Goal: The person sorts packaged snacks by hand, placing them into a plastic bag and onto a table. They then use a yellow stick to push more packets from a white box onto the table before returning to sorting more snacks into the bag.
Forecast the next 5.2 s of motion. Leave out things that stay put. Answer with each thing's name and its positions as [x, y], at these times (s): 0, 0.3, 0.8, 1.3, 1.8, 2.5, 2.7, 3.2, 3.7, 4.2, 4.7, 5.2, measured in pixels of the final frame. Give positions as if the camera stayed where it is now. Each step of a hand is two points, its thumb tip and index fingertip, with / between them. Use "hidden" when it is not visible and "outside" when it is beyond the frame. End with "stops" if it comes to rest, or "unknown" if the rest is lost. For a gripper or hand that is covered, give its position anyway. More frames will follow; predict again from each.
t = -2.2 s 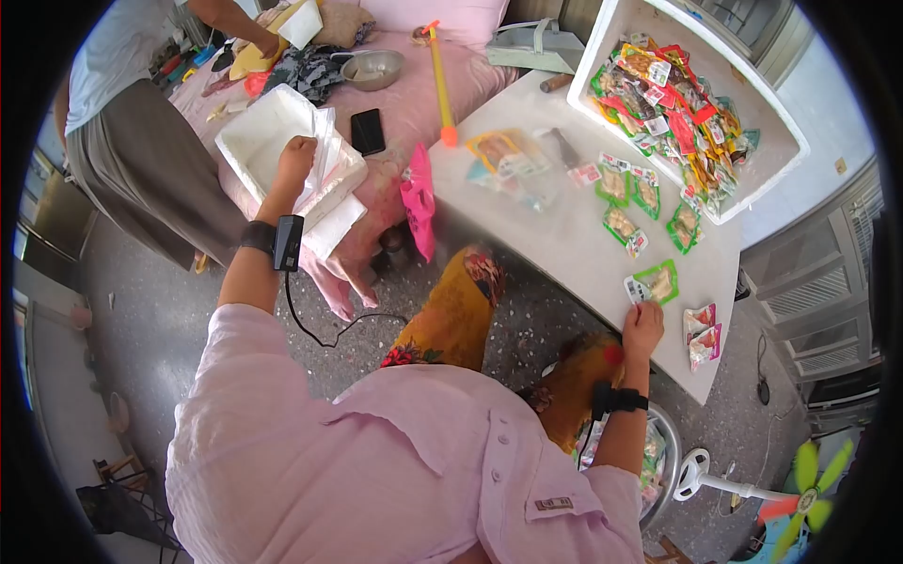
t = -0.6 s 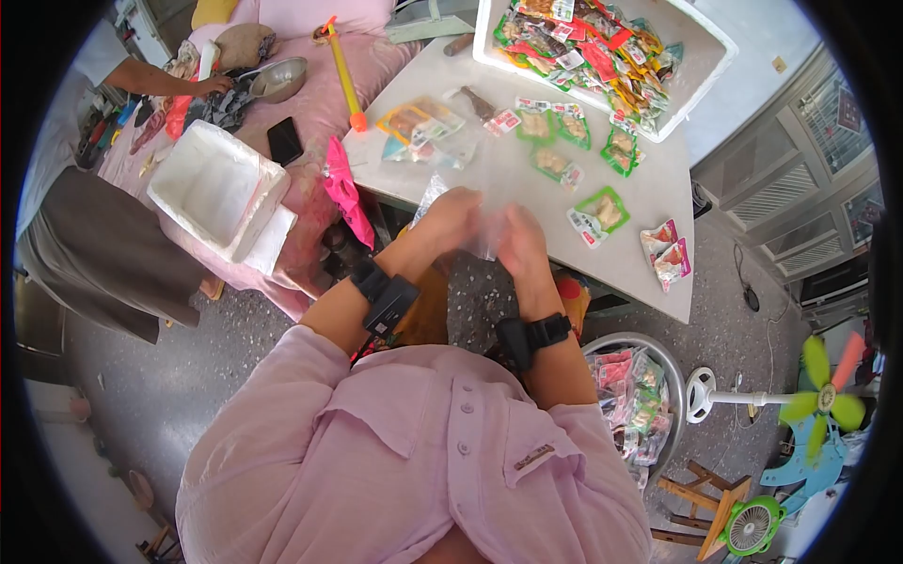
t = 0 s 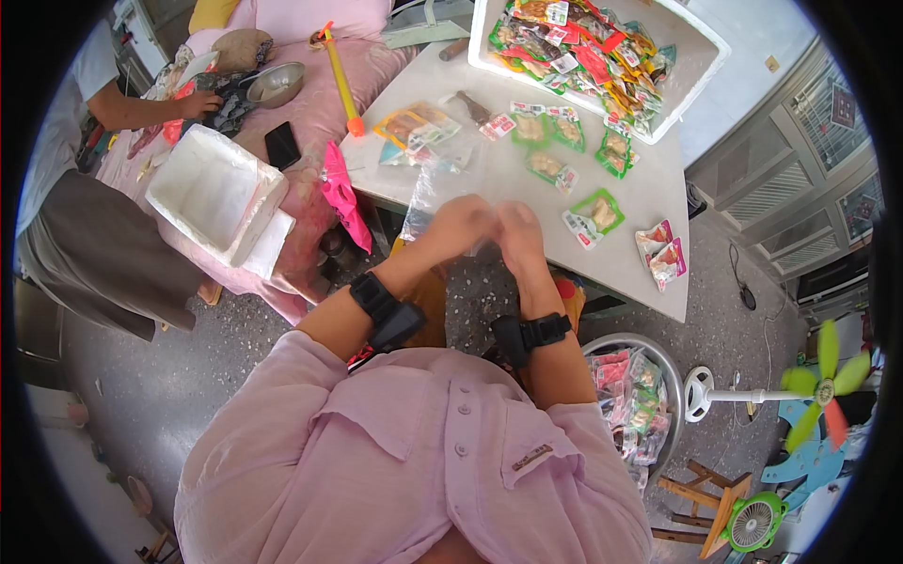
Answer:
clear plastic bag: [449, 204] [444, 181] [461, 169] [465, 171] [470, 180] [483, 202] [487, 206] [492, 206] [510, 187] stops
large green snack packet: [594, 217] [594, 217] [594, 217] [596, 209] [582, 225] [565, 256] [563, 245] [524, 225] [514, 192] stops
small green snack packet: [615, 149] [615, 149] [615, 149] [615, 149] [615, 149] [615, 149] [615, 149] [615, 149] [615, 149] [615, 149] [608, 168] [620, 187]
left hand: [490, 222]/[486, 216] [460, 207]/[469, 189] [483, 211]/[478, 211] [495, 213]/[489, 214] [508, 219]/[502, 220] [524, 231]/[519, 232] [534, 238]/[529, 237] [542, 243]/[536, 243] [548, 224]/[544, 225] [531, 228]/[529, 226] stops
right hand: [503, 205]/[495, 208] [499, 204]/[497, 207] [501, 208]/[502, 211] [574, 229]/[587, 215] [610, 237]/[606, 226] [589, 264]/[585, 252] [580, 255]/[577, 242] [556, 238]/[553, 241] [551, 218]/[548, 218] [621, 172]/[630, 176] [610, 173]/[615, 177] [630, 205]/[631, 202]

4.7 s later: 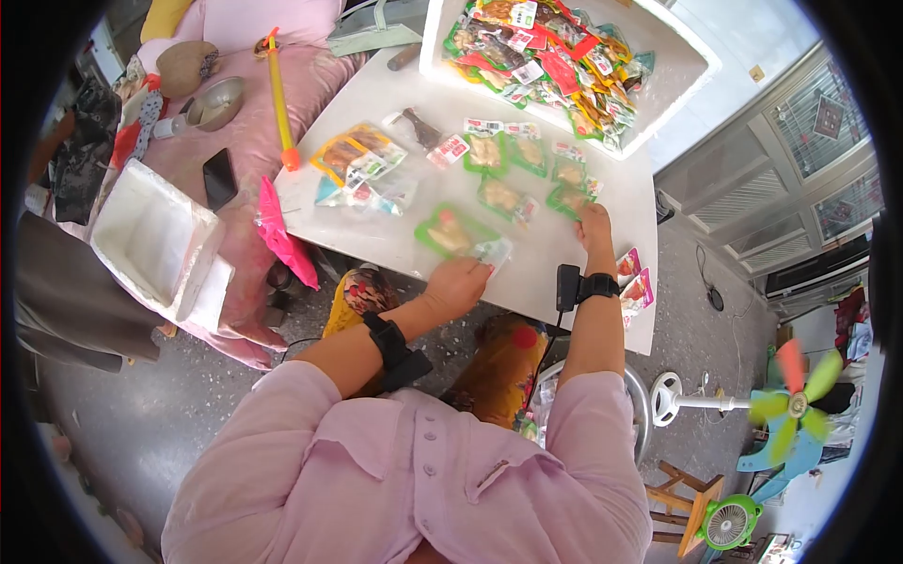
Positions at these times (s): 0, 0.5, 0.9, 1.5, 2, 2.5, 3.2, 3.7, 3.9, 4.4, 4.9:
clear plastic bag: [456, 233] [454, 234] [453, 233] [448, 231] [451, 237] [454, 248] [454, 262] [458, 251] [457, 249] [462, 273] [460, 276]
large green snack packet: [461, 237] [459, 238] [457, 236] [446, 231] [454, 239] [457, 250] [456, 250] [457, 241] [454, 241] [456, 258] [459, 257]
large green snack packet: [484, 147] [484, 147] [484, 147] [493, 140] [531, 177] [497, 344] [525, 327] [529, 316] [524, 312] [498, 310] [462, 286]
small green snack packet: [573, 197] [585, 219] stops
left hand: [481, 280]/[485, 274] [480, 280]/[485, 273] [480, 281]/[485, 273] [479, 282]/[484, 273] [487, 279]/[483, 274] [500, 333]/[505, 322] [499, 320]/[499, 311] [480, 290]/[483, 278] [477, 282]/[472, 279] [496, 310]/[493, 304] [492, 319]/[487, 317]
right hand: [575, 202]/[579, 204] [595, 238]/[597, 234] [547, 180]/[551, 174] [487, 160]/[493, 158] [574, 190]/[564, 187] [531, 306]/[524, 300] [543, 340]/[547, 332] [549, 323]/[554, 315] [547, 318]/[552, 308] [525, 302]/[525, 290] [505, 298]/[507, 287]

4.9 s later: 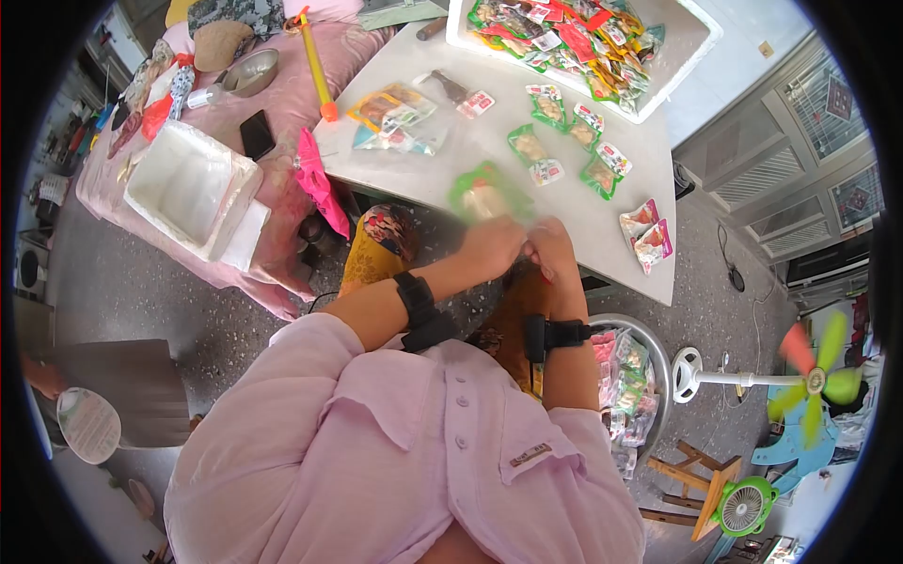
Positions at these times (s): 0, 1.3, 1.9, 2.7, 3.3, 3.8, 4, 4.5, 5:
clear plastic bag: [488, 197] [494, 170] stops
large green snack packet: [487, 183] [504, 151] stops
large green snack packet: [490, 203] [485, 174] stops
yellow stick with orange ends: [315, 63] [309, 57] [317, 57] [506, 113] [520, 96] [518, 146] [547, 115] [558, 63] [529, 124]
large red snack packet: hidden hidden hidden hidden outside outside outside outside [501, 39]
left hand: [518, 243]/[513, 241] [338, 98]/[319, 90] [321, 109]/[311, 98] [423, 268]/[420, 225] [488, 180]/[487, 170] [496, 272]/[497, 244] [517, 234]/[519, 203] [539, 123]/[537, 115] [523, 218]/[522, 207]
right hand: [530, 229]/[532, 222] [561, 217]/[567, 210] [559, 220]/[565, 210] [459, 176]/[477, 162] [499, 123]/[508, 123] [505, 178]/[515, 171] [533, 137]/[544, 129] [548, 71]/[558, 72] [519, 142]/[528, 137]

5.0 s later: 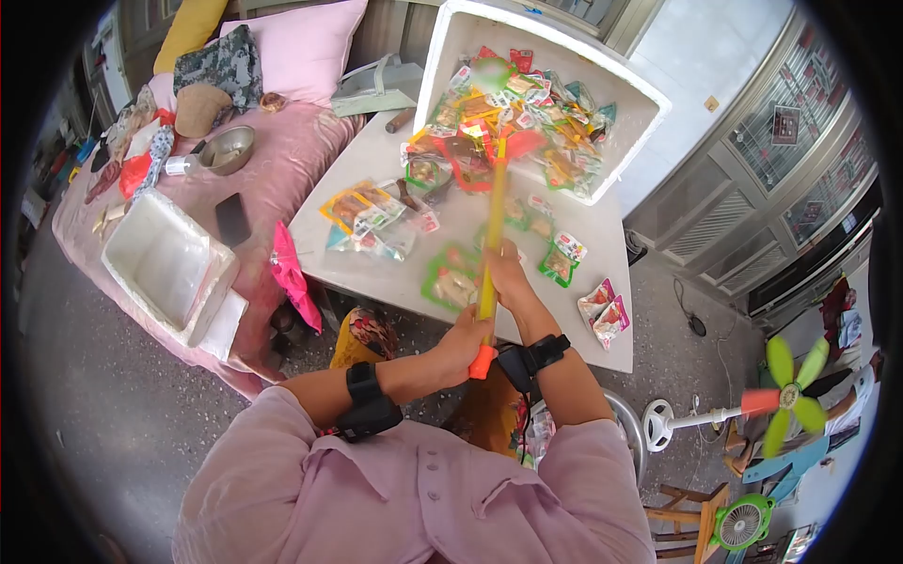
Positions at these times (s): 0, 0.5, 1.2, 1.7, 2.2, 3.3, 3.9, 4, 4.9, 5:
yellow stick with orange ends: [495, 233] [538, 254] [569, 191] [549, 262] [548, 252] [546, 277] [548, 185] [544, 164] [515, 238] [518, 256]
pile of colorful snack packets: [514, 127] [513, 127] [512, 129] [512, 133] [512, 135] [512, 140] [515, 137] [513, 136] [512, 150] [512, 153]
left hand: [492, 323]/[490, 310] [528, 368]/[531, 342] [562, 230]/[561, 236] [545, 338]/[544, 337] [533, 360]/[536, 347] [541, 361]/[541, 369] [540, 250]/[535, 259] [533, 223]/[529, 232] [527, 312]/[523, 317] [530, 331]/[525, 335]
right hand: [485, 248]/[492, 241] [531, 274]/[538, 263] [561, 192]/[564, 193] [542, 266]/[548, 260] [542, 270]/[545, 263] [539, 290]/[543, 282] [542, 193]/[547, 185] [538, 172]/[546, 163] [512, 245]/[518, 232] [517, 257]/[524, 244]

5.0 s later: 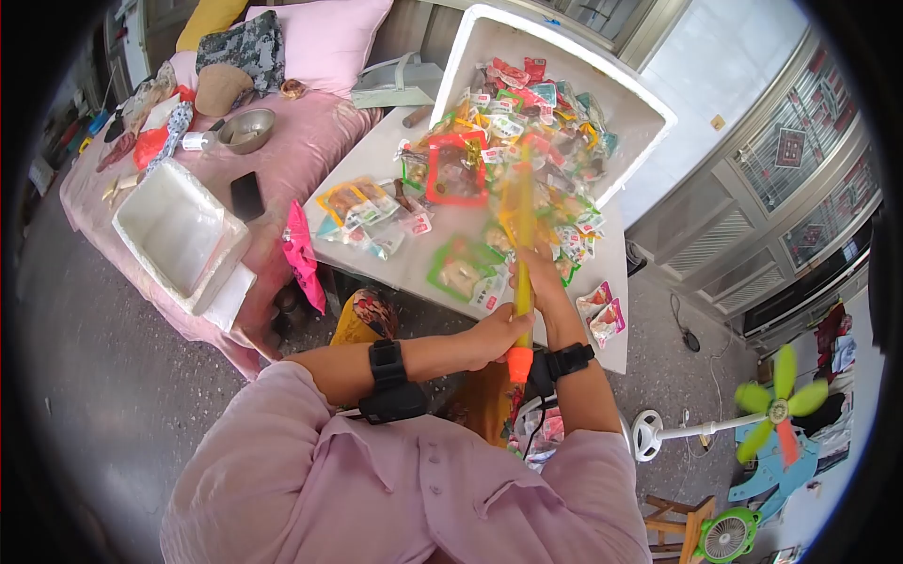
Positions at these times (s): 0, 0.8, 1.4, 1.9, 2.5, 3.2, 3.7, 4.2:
yellow stick with orange ends: [523, 247] [534, 193] [514, 211] [540, 256] [511, 215] [488, 200] [508, 248] [511, 203]
left hand: [531, 316]/[526, 321] [537, 264]/[533, 271] [521, 264]/[521, 271] [548, 351]/[544, 351] [514, 300]/[508, 304] [502, 244]/[497, 260] [540, 323]/[531, 341] [531, 279]/[526, 293]
right hand: [522, 248]/[529, 237] [533, 205]/[541, 195] [509, 214]/[518, 208] [543, 269]/[549, 256] [510, 224]/[517, 211] [484, 195]/[488, 189] [512, 254]/[512, 241] [512, 207]/[518, 194]

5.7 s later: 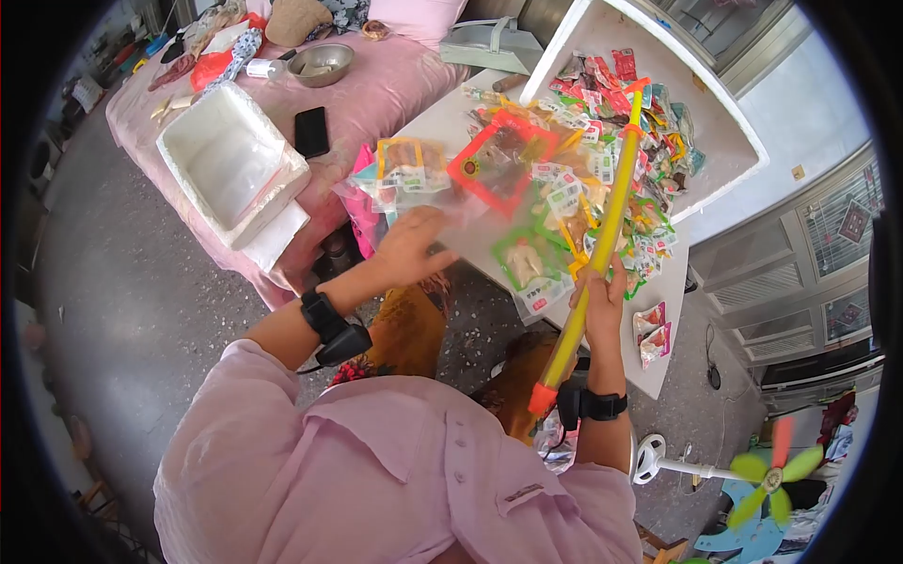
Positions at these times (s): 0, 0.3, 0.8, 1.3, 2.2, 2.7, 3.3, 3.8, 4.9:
yellow stick with orange ends: [604, 247] [596, 256] [562, 220] [471, 196] [368, 89] [360, 115] stops
large red snack packet: [501, 162] [501, 162] [501, 162] [501, 162] [501, 162] [521, 157] [581, 259] [638, 358] [576, 480]
clear bag of orange and blue snack packets: [404, 175] [406, 175] [425, 157] stops
left hand: [452, 257]/[453, 219] [400, 240]/[415, 210] [445, 215]/[457, 188] [470, 320]/[473, 305] [397, 120]/[384, 116] [514, 149]/[508, 147] [565, 292]/[567, 294] [566, 394]/[577, 378] [462, 333]/[465, 329]
right hand: [593, 274]/[611, 254] [587, 289]/[602, 267] [537, 291]/[562, 260] [460, 237]/[482, 213] [525, 318]/[527, 305] [541, 329]/[542, 316] [588, 338]/[583, 307] [650, 411]/[660, 402] [554, 488]/[547, 488]

